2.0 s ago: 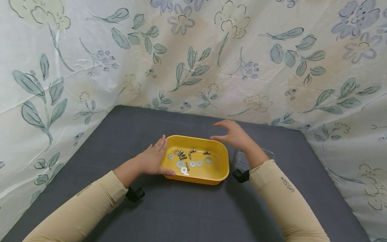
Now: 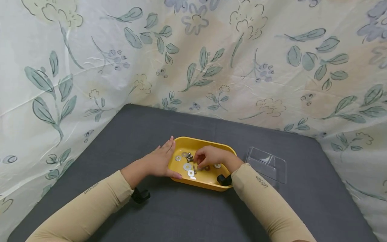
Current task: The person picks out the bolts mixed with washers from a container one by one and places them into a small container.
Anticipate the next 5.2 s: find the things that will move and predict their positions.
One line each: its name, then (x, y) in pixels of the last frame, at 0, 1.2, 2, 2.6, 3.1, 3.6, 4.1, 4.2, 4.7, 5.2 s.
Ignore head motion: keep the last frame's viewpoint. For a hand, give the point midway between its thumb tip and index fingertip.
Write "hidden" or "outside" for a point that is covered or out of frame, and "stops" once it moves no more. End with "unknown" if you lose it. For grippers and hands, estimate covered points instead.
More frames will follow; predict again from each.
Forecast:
long thin silver bolt: (195, 169) (195, 164) (197, 155) (200, 147) (208, 139) (221, 135) (241, 137) (245, 138) (259, 145) (266, 153)
right hand: (197, 166) (198, 167) (198, 155) (202, 149) (210, 141) (222, 136) (242, 140) (246, 140) (260, 147) (267, 155)

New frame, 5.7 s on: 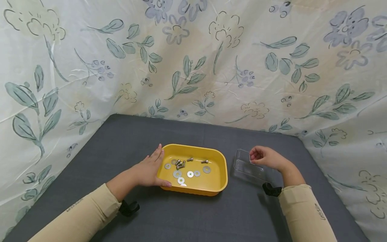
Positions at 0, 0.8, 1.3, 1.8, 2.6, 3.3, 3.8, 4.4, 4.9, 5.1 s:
long thin silver bolt: (250, 158) (239, 165) (239, 165) (239, 165) hidden hidden hidden hidden hidden hidden
right hand: (252, 160) (250, 157) (246, 153) (239, 147) (217, 145) (208, 148) (205, 152) (201, 163) (201, 165) (200, 166)

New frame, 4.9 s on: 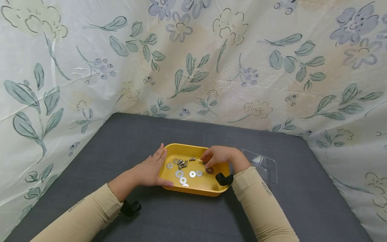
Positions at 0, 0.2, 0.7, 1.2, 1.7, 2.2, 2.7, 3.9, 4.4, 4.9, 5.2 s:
short silver bolt: (205, 163) (204, 164) (202, 167) (202, 167) (200, 168) (199, 169) (201, 167) (204, 154) (217, 148) (227, 146) (233, 147)
right hand: (204, 165) (203, 165) (202, 167) (204, 170) (201, 170) (199, 171) (202, 171) (205, 156) (218, 151) (229, 149) (235, 150)

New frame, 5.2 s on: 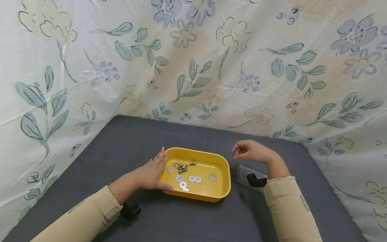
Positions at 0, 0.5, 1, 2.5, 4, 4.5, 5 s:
short silver bolt: (234, 154) (244, 155) (250, 158) hidden hidden hidden hidden
right hand: (235, 157) (246, 158) (252, 160) (242, 153) (201, 159) (194, 162) (192, 165)

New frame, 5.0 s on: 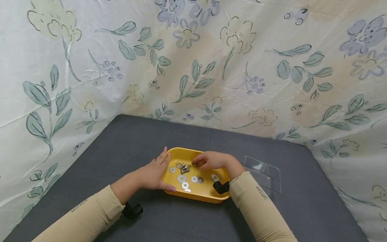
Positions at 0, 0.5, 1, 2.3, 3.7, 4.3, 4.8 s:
short silver bolt: (195, 165) (193, 165) (192, 167) (191, 168) (195, 163) (204, 157) (216, 156)
right hand: (197, 167) (195, 170) (193, 171) (191, 173) (195, 165) (204, 159) (216, 157)

